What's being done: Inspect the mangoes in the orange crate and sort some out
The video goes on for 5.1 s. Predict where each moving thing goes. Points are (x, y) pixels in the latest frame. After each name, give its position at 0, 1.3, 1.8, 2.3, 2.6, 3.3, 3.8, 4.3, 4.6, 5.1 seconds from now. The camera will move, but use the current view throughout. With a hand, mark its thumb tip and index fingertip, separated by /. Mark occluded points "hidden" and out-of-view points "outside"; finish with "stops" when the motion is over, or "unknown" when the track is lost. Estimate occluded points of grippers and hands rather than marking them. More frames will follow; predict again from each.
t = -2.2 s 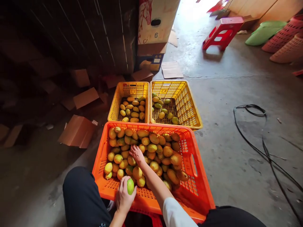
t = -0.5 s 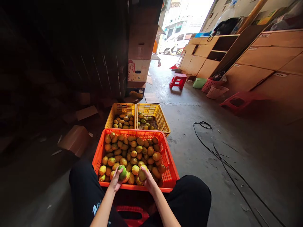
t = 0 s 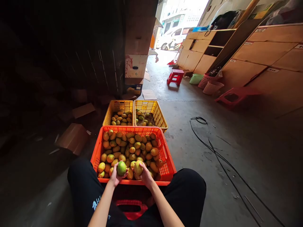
green mango: (122, 168) (122, 169) (123, 170) (123, 160) (122, 162) (121, 167) (122, 169) (123, 167) (122, 168) (123, 170)
left hand: (120, 160)/(123, 160) (121, 159)/(125, 163) (125, 164)/(122, 164) (121, 153)/(124, 154) (124, 155)/(123, 156) (117, 161)/(122, 160) (122, 162)/(123, 164) (121, 161)/(121, 157) (124, 163)/(122, 160) (121, 162)/(122, 165)
right hand: (140, 162)/(139, 163) (140, 161)/(139, 162) (138, 163)/(139, 164) (142, 156)/(137, 160) (140, 156)/(140, 157) (142, 160)/(138, 161) (143, 160)/(141, 161) (143, 158)/(138, 161) (139, 160)/(138, 161) (141, 161)/(138, 163)

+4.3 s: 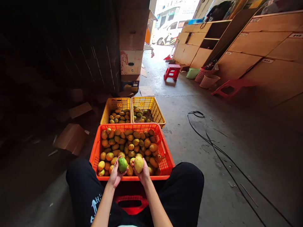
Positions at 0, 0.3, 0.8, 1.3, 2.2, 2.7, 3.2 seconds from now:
left hand: (119, 158)/(119, 155) (123, 161)/(120, 158) (120, 159)/(121, 163) (120, 161)/(122, 159) (123, 164)/(124, 165) (121, 163)/(127, 164) (124, 162)/(124, 164)
right hand: (141, 154)/(137, 157) (138, 157)/(136, 158) (139, 157)/(136, 160) (139, 157)/(136, 160) (135, 159)/(137, 160) (140, 158)/(134, 161) (134, 158)/(135, 160)

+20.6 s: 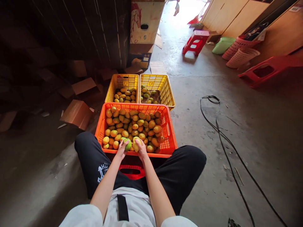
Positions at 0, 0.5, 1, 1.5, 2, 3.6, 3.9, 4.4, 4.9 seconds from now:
left hand: (129, 140)/(127, 139) (125, 137)/(128, 138) (124, 137)/(126, 138) (126, 139)/(126, 139) (123, 138)/(127, 137) (128, 139)/(126, 140) (126, 138)/(127, 140) (122, 138)/(128, 138) unknown

